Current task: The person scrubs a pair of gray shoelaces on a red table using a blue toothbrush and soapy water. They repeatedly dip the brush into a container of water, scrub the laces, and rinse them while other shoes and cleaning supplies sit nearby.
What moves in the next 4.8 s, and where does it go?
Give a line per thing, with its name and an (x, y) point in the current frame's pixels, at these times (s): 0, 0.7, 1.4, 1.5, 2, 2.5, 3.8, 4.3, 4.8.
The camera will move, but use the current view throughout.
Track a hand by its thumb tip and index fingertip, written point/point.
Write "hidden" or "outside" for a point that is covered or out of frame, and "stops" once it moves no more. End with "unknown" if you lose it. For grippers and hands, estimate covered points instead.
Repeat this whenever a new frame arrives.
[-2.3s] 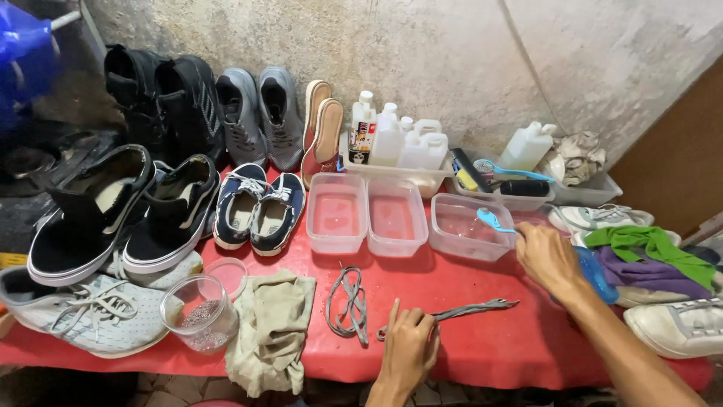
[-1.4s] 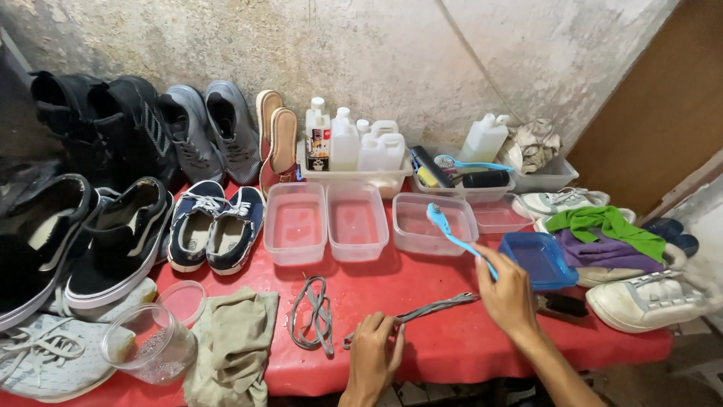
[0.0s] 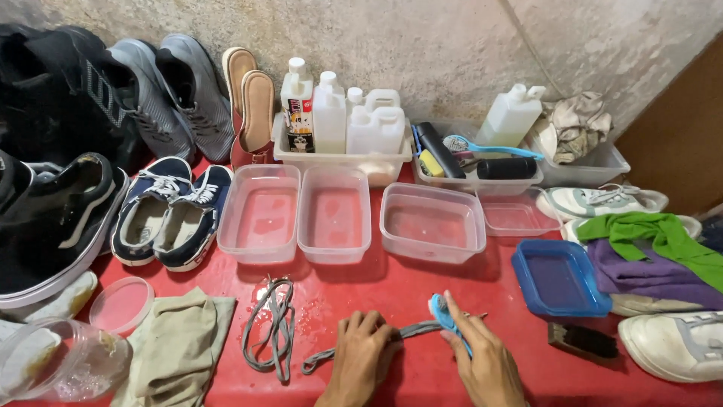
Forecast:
light blue long-handled brush: (461, 339) (448, 365) (459, 374) (495, 352) (463, 380) (523, 346) (470, 367) (478, 333) (486, 339)
left hand: (402, 342)/(394, 336) (398, 336)/(392, 340) (397, 341)/(391, 346) (395, 343)/(392, 345) (394, 343)/(390, 345) (395, 346)/(389, 350) (388, 356)/(386, 351) (383, 361)/(381, 347) (393, 356)/(382, 346)
right hand: (445, 332)/(448, 292) (431, 355)/(417, 313) (435, 358)/(415, 316) (463, 322)/(456, 290) (447, 375)/(412, 330) (502, 326)/(480, 288) (411, 333)/(415, 310) (435, 297)/(449, 301) (421, 313)/(440, 279)

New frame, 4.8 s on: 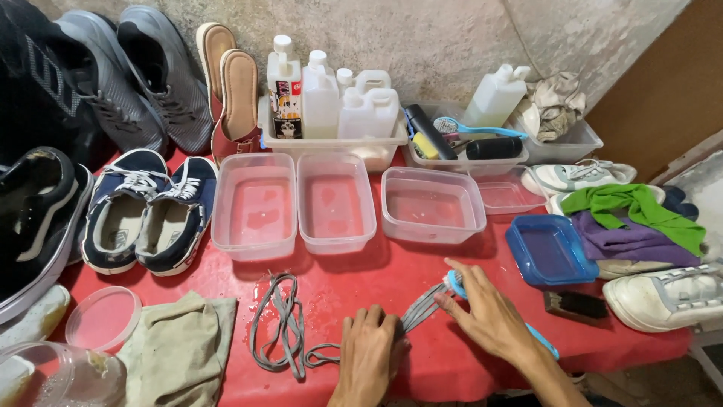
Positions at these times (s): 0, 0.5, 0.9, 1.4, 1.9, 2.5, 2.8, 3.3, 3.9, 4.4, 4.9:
light blue long-handled brush: (500, 314) (482, 324) (485, 316) (503, 307) (504, 293) (493, 288) (494, 296) (494, 283) (509, 273) (487, 285) (486, 294)
right hand: (436, 295)/(447, 260) (409, 327)/(413, 292) (416, 319)/(414, 299) (426, 309)/(423, 292) (431, 293)/(431, 281) (424, 301)/(416, 285) (424, 309)/(416, 295) (422, 298)/(418, 284) (437, 277)/(433, 262) (416, 303)/(407, 285) (420, 314)/(410, 294)

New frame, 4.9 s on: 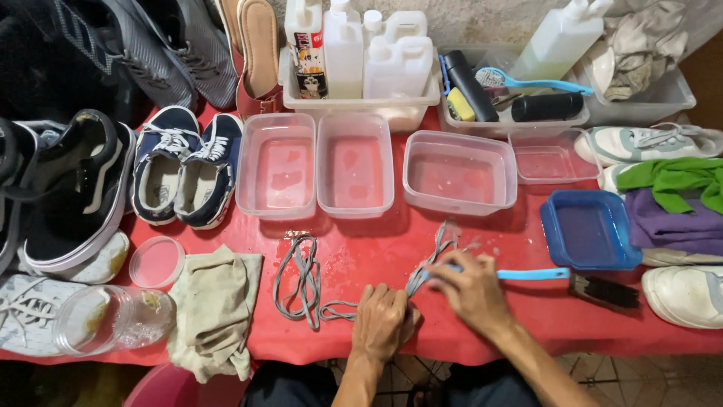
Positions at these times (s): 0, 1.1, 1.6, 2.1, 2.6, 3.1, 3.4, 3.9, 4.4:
light blue long-handled brush: (498, 275) (479, 273) (518, 243) (508, 249) (469, 267) (511, 249) (504, 251) (476, 260) (504, 245)
right hand: (429, 284)/(421, 265) (414, 291)/(405, 276) (447, 245)/(441, 230) (434, 255)/(428, 240) (408, 285)/(396, 272) (439, 248)/(436, 236) (436, 257)/(431, 244) (411, 287)/(401, 275) (431, 261)/(428, 249)

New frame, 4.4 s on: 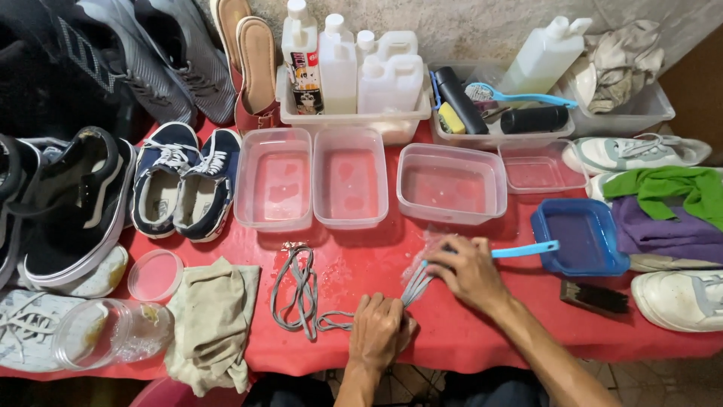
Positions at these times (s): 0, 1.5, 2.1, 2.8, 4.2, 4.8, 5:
light blue long-handled brush: (495, 253) (495, 256) (484, 304) (497, 335) (484, 281) (470, 283) (459, 295)
gray shoelace: (410, 294) (410, 293) (408, 298) (399, 305) (393, 306) stops
left hand: (402, 314)/(396, 318) (404, 314)/(397, 318) (405, 312)/(395, 309) (394, 325)/(390, 318) (384, 321)/(383, 333) (388, 323)/(385, 334) (392, 321)/(388, 325)
right hand: (425, 271)/(422, 259) (425, 270)/(421, 256) (410, 292)/(408, 277) (425, 311)/(431, 303) (410, 275)/(415, 268) (397, 285)/(401, 279) (388, 309)/(390, 304)

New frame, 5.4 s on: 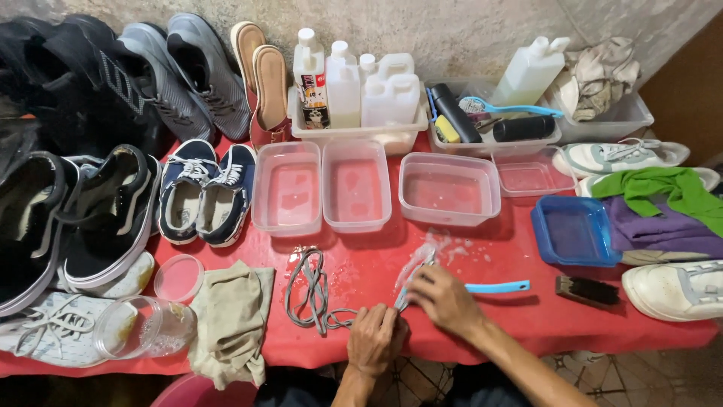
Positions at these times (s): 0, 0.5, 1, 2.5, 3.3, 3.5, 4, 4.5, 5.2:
light blue long-handled brush: (470, 288) (500, 261) (478, 261) (468, 280) (503, 325) (532, 332) (540, 328) (546, 336) (555, 336)
gray shoelace: (402, 301) (407, 293) (404, 294) (399, 297) (407, 293) (408, 291) (415, 276) (427, 268) (426, 269)
left hand: (397, 314)/(394, 323) (401, 312)/(399, 307) (400, 314)/(399, 308) (400, 315)/(398, 308) (402, 320)/(400, 313) (401, 317)/(399, 310) (411, 277)/(404, 277) (419, 273)/(415, 272) (421, 268)/(412, 269)
right hand: (405, 295)/(408, 291) (433, 253)/(438, 249) (414, 265)/(415, 260) (408, 297)/(408, 288) (433, 309)/(433, 301) (463, 305)/(464, 297) (445, 267)/(450, 253) (507, 304)/(513, 290) (438, 266)/(440, 269)

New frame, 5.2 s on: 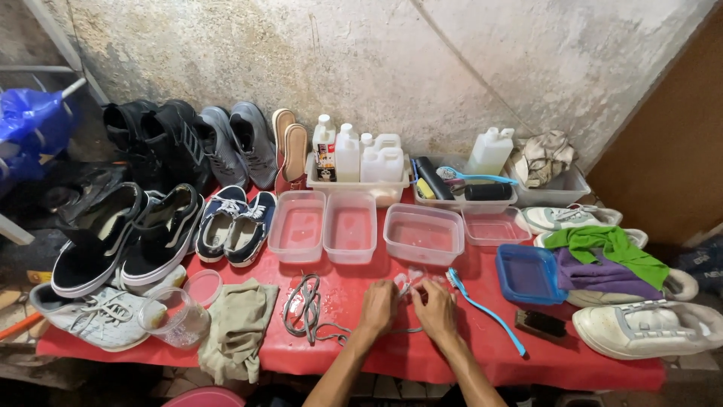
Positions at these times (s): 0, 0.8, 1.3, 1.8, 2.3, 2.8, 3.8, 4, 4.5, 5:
gray shoelace: (403, 294) (382, 220) (378, 257) (377, 248) (381, 261) (373, 276) (448, 266) (451, 255) (380, 315) (369, 291)
left hand: (400, 295)/(393, 295) (379, 219)/(382, 201) (382, 228)/(383, 196) (389, 227)/(387, 203) (387, 236)/(388, 221) (382, 238)/(381, 224) (248, 258)/(250, 251) (244, 255)/(245, 252) (322, 226)/(319, 218) (373, 228)/(372, 213)
right hand: (413, 290)/(415, 294) (398, 200)/(396, 193) (392, 214)/(391, 205) (390, 218)/(389, 211) (395, 213)/(394, 211) (387, 223)/(383, 220) (675, 240)/(668, 241) (691, 237)/(682, 236) (469, 233)/(468, 228) (380, 237)/(383, 228)

